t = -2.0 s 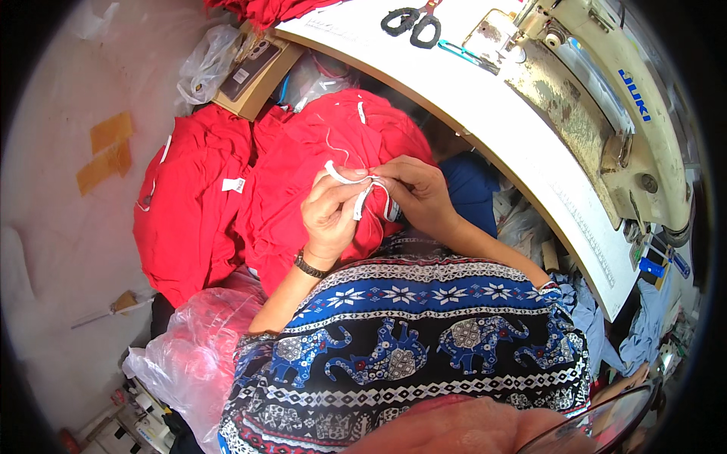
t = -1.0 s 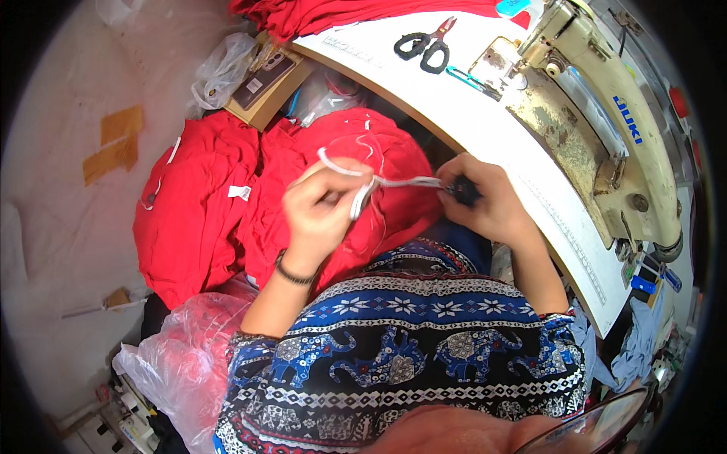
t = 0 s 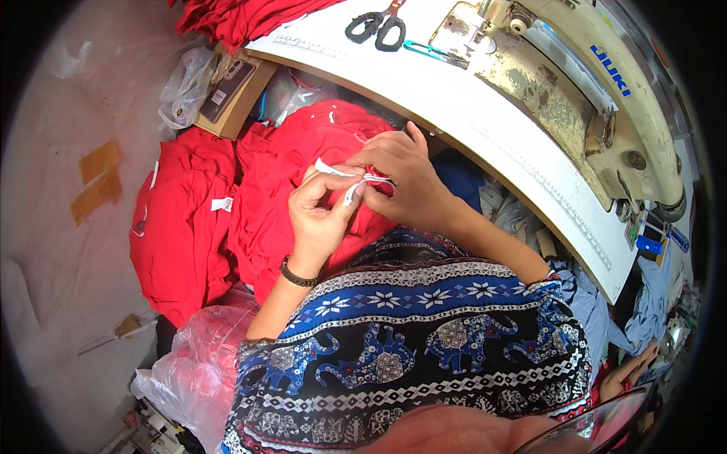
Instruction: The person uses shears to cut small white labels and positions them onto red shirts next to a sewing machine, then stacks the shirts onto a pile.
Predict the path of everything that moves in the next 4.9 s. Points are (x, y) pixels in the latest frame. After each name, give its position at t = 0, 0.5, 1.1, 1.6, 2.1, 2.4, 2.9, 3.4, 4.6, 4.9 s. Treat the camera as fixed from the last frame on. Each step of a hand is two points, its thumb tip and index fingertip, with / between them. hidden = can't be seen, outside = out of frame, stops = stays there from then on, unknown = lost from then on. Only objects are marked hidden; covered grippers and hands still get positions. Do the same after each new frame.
black-handled shears: (381, 26) (381, 26) (381, 26) (381, 26) (381, 26) (381, 26) (381, 26) (381, 26) (293, 211) (323, 221)
red shirt with white neck tape: (318, 176) (321, 177) (322, 176) (321, 177) (316, 180) (316, 182) (318, 181) (315, 177) (338, 191) (332, 186)
left hand: (361, 189)/(358, 183) (364, 186)/(359, 182) (364, 185)/(354, 177) (374, 184)/(361, 164) (369, 173)/(374, 162) (365, 167)/(370, 155) (354, 161)/(358, 153) (364, 162)/(368, 156) (285, 245)/(281, 227) (314, 251)/(306, 226)
right hand: (370, 189)/(358, 169) (373, 182)/(371, 160) (374, 184)/(370, 163) (377, 180)/(374, 150) (376, 180)/(374, 150) (376, 178)/(375, 154) (377, 173)/(374, 167) (377, 180)/(373, 176) (375, 160)/(369, 162) (369, 167)/(364, 169)

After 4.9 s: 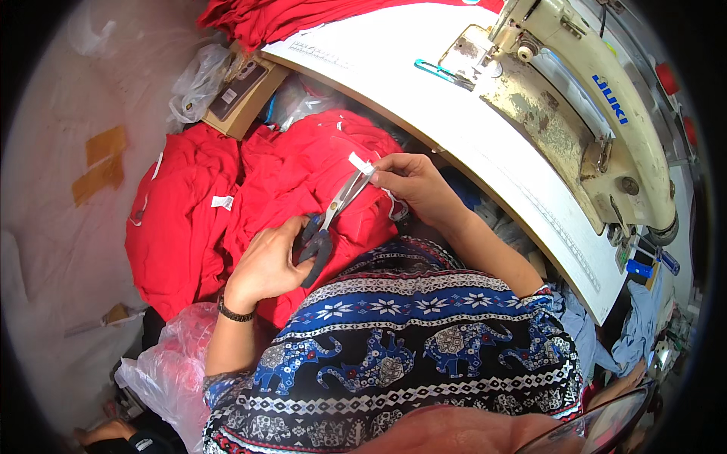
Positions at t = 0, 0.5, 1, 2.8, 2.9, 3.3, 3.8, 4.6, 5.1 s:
black-handled shears: (325, 226) (322, 228) (351, 87) (391, 71) stops
red shirt with white neck tape: (335, 193) (333, 197) (337, 197) (185, 103) (177, 140) (308, 211) (324, 206) (312, 214) (264, 213)
bundle of red shirts: (268, 233) (268, 233) (268, 233) (268, 233) (268, 233) (268, 233) (268, 233) (310, 240) (253, 274)
left hand: (312, 255)/(306, 230) (304, 258)/(306, 235) (337, 107)/(321, 98) unknown
right hand: (372, 178)/(367, 180) (370, 189)/(366, 190) (486, 372)/(398, 274) unknown

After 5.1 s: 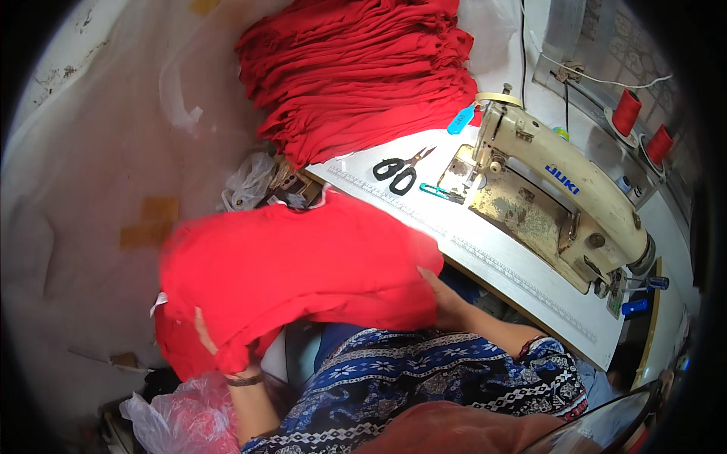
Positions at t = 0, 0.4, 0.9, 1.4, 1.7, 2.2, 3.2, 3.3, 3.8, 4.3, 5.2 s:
red shirt with white neck tape: (304, 261) (288, 74) outside (268, 43) (222, 22) (230, 35) (277, 53) (272, 52) (274, 71) (274, 93) (262, 110)
bundle of red shirts: (304, 272) (288, 86) outside (250, 51) (201, 35) (220, 45) (279, 53) (273, 53) (267, 67) (271, 106) (257, 134)
left hand: (209, 317)/(206, 295) (83, 100)/(89, 75) outside (123, 138)/(145, 121) (88, 123)/(116, 99) (69, 155)/(34, 174) outside outside outside outside (125, 196)/(119, 182)
right hand: (416, 264)/(387, 272) outside unknown

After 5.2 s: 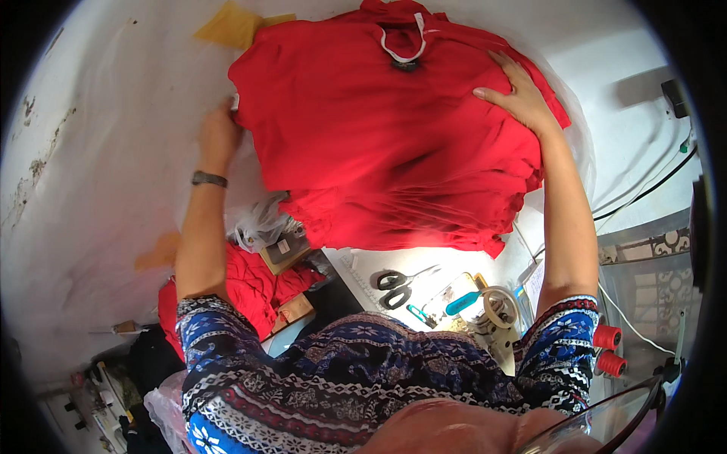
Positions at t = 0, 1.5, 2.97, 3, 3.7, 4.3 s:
red shirt with white neck tape: (386, 108) (390, 119) (394, 137) stops
bundle of red shirts: (386, 131) (387, 138) (391, 157) stops
translucent plastic sheet: (159, 170) (156, 128) (299, 3) (289, 10) (173, 151) (216, 141)
left hand: (228, 111)/(225, 94) (318, 25)/(300, 25) outside outside (112, 102)/(106, 97) (242, 10)/outside
right hand: (477, 93)/(490, 52) (368, 102)/(376, 75) (342, 85)/(356, 58) (341, 86)/(356, 59) (349, 85)/(370, 56) (351, 83)/(373, 69)

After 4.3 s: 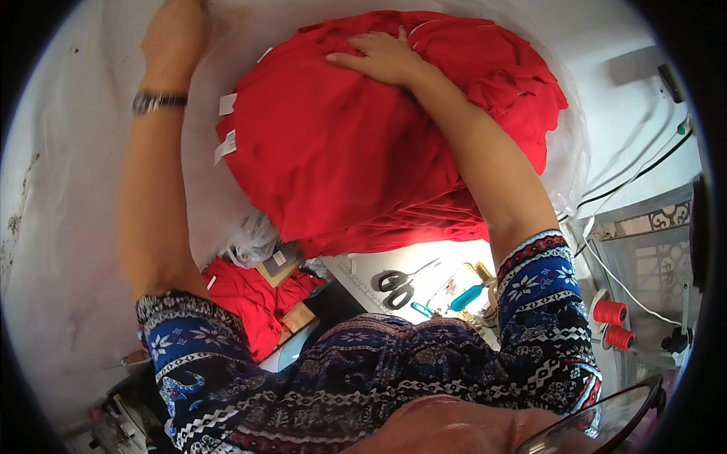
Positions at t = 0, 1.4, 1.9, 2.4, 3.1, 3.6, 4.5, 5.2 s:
red shirt with white neck tape: (381, 113) (402, 79) hidden hidden hidden hidden hidden hidden
bundle of red shirts: (381, 136) (400, 110) (407, 105) (407, 105) hidden hidden hidden hidden
translucent plastic sheet: (204, 136) (181, 123) (181, 123) (181, 123) hidden hidden hidden hidden
red shirt with white neck tape: hidden hidden hidden (252, 195) (351, 206) (373, 230) (361, 210) (364, 209)
left hand: (221, 3)/outside (303, 54)/(295, 39) (312, 108)/(313, 102) (280, 187)/(272, 173) (400, 239)/(400, 238) (377, 211)/(376, 208) (359, 226)/(341, 230) (369, 213)/(369, 214)
right hand: (331, 63)/(352, 51) (498, 46)/(493, 39) (538, 97)/(534, 85) unknown

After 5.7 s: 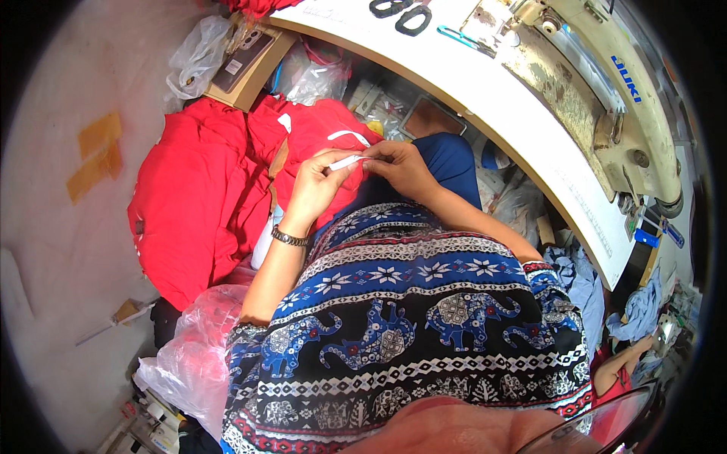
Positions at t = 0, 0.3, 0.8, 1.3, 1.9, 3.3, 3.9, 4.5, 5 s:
red shirt with white neck tape: (321, 153) (321, 155) (326, 163) (325, 163) (325, 165) (324, 163) (334, 170) (339, 168) (343, 167)
left hand: (352, 166)/(356, 154) (356, 171)/(360, 165) (362, 189)/(365, 186) (351, 184)/(350, 175) (343, 178)/(336, 176) (358, 167)/(339, 153) (352, 154)/(336, 139) (356, 139)/(351, 124) (375, 40)/(367, 24)
right hand: (363, 166)/(361, 162) (365, 176)/(364, 170) (363, 157)/(366, 155) (361, 176)/(357, 171) (359, 179)/(351, 172) (347, 191)/(338, 155) (363, 162)/(361, 153) (368, 153)/(365, 151) (384, 145)/(376, 151)

